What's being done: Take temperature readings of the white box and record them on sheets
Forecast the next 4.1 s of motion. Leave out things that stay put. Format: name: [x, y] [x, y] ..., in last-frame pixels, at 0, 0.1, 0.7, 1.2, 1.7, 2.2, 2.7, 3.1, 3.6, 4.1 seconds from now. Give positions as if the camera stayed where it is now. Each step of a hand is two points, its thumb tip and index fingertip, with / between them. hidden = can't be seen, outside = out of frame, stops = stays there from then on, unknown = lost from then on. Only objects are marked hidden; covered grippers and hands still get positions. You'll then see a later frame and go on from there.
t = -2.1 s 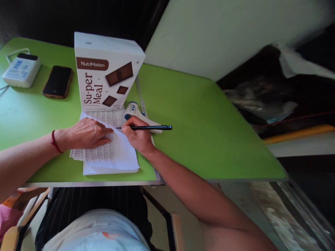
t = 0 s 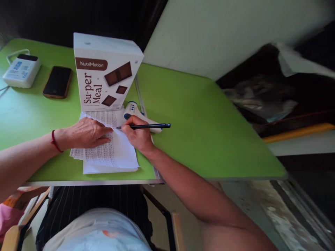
black pen: [144, 126] [144, 126] [135, 137] [106, 144] stops
white and blue infrared thermometer: [140, 117] [140, 117] [140, 117] [140, 117] [136, 114] [137, 112] [123, 118] [123, 118] stops
left hand: [106, 137]/[110, 133] [106, 137]/[110, 133] [94, 94]/[88, 96] [91, 106]/[84, 82] [91, 106]/[84, 82] [97, 103]/[95, 93] [100, 105]/[96, 95] stops
right hand: [122, 124]/[126, 129] [122, 124]/[126, 129] [126, 129]/[122, 129] [114, 142]/[114, 138] [132, 120]/[136, 117] [132, 114]/[124, 116] [118, 120]/[117, 125] stops

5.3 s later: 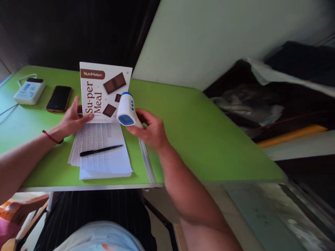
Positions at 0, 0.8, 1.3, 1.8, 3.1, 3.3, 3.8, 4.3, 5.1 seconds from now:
black pen: [102, 150] [102, 150] [118, 122] [135, 134] [132, 136] [132, 136] [131, 136] [132, 135] [134, 134]
white and blue infrared thermometer: [131, 115] [130, 124] stops
left hand: [95, 116]/[90, 99] [91, 110]/[75, 86] [96, 118]/[97, 121] [101, 147]/[105, 144] [102, 148]/[110, 143] stops
right hand: [124, 126]/[127, 115] [118, 140]/[117, 137] [125, 135]/[126, 136] [115, 136]/[117, 138] [116, 137]/[118, 140] [116, 138]/[118, 141] [116, 137]/[119, 141] stops

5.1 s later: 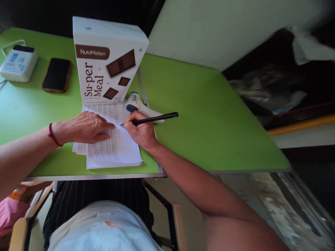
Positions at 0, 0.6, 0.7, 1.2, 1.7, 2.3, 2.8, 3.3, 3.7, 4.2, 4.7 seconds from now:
white Super Meal box: [108, 66] [108, 66] [108, 66] [108, 66] [103, 67] [104, 59] [116, 69] stops
black pen: [150, 119] [149, 120] [149, 120] [150, 130] [114, 129] stops
white and blue infrared thermometer: [141, 108] [141, 108] [141, 108] [141, 108] [141, 108] [163, 93] [130, 113] [131, 113] [130, 113] [132, 112] [135, 112]
left hand: [106, 134]/[113, 130] [106, 134]/[112, 129] [106, 134]/[112, 130] [99, 96]/[92, 93] [92, 102]/[86, 77] [99, 94]/[96, 87] [102, 100]/[97, 94] [101, 102]/[96, 92] stops
right hand: [124, 122]/[128, 126] [123, 122]/[127, 126] [124, 122]/[128, 126] [139, 119]/[135, 120] [125, 126]/[125, 122] [144, 102]/[143, 102] [120, 113]/[122, 121] [117, 113]/[121, 121] [114, 116]/[117, 121] stops

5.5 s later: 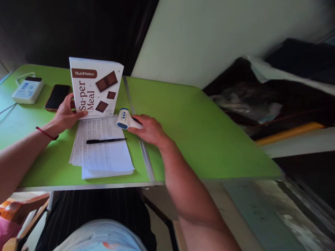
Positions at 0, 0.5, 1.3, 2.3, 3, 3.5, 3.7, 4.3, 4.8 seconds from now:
black pen: [106, 141] [106, 141] [136, 133] [135, 138] [136, 138] [138, 137] [137, 137] [137, 137] [140, 136]
left hand: [88, 114]/[81, 98] [89, 113]/[75, 85] [103, 151]/[109, 145] stops
right hand: [126, 130]/[127, 119] [119, 138]/[117, 134] [116, 136]/[118, 136] [116, 138]/[118, 141] [118, 138]/[119, 142] [119, 137]/[120, 141] stops

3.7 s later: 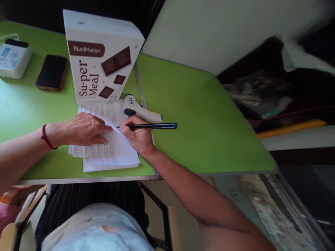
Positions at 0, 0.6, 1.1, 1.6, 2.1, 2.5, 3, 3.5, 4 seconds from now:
white Super Meal box: [102, 61] [102, 61] [102, 61] [102, 61] [102, 61] [102, 61] [102, 61] [97, 67] [100, 59]
black pen: [147, 126] [146, 127] [149, 125] [147, 126] [148, 126] [153, 127] [112, 135] stops
white and blue infrared thermometer: [139, 111] [139, 111] [139, 111] [139, 111] [139, 111] [139, 111] [139, 111] [134, 108] [139, 102]
left hand: [104, 139]/[112, 131] [104, 139]/[111, 132] [103, 139]/[111, 131] [104, 139]/[112, 131] [103, 139]/[112, 131] [103, 139]/[111, 132] [86, 73]/[50, 38] [86, 99]/[79, 74] [92, 89]/[87, 79]
right hand: [122, 125]/[123, 130] [121, 125]/[123, 130] [123, 125]/[126, 129] [123, 125]/[125, 130] [123, 124]/[126, 130] [126, 123]/[128, 127] [128, 128]/[122, 128] [133, 118]/[133, 110] [127, 104]/[124, 106]

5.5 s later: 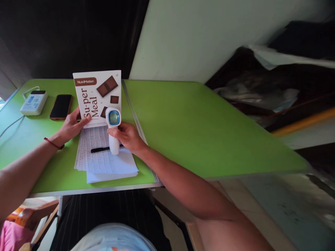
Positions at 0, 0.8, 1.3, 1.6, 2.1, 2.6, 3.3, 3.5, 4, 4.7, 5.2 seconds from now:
black pen: [109, 148] [109, 148] [109, 148] [109, 148] [109, 148] [109, 148] [144, 136] [141, 136] [136, 140] stops
white and blue infrared thermometer: [114, 129] [114, 129] [114, 130] [115, 130] [131, 123] [128, 128] stops
left hand: [93, 117]/[92, 114] [93, 117]/[91, 112] [93, 118]/[91, 113] [94, 120]/[91, 113] [88, 120]/[78, 99] [92, 120]/[71, 90] [107, 147]/[110, 145] [109, 152]/[112, 148] stops
right hand: [107, 130]/[111, 133] [106, 130]/[114, 133] [107, 131]/[115, 133] [107, 131]/[114, 134] [132, 131]/[130, 122] [128, 135]/[126, 131] [126, 136]/[126, 136] [121, 141]/[123, 140] [119, 142]/[121, 146] stops

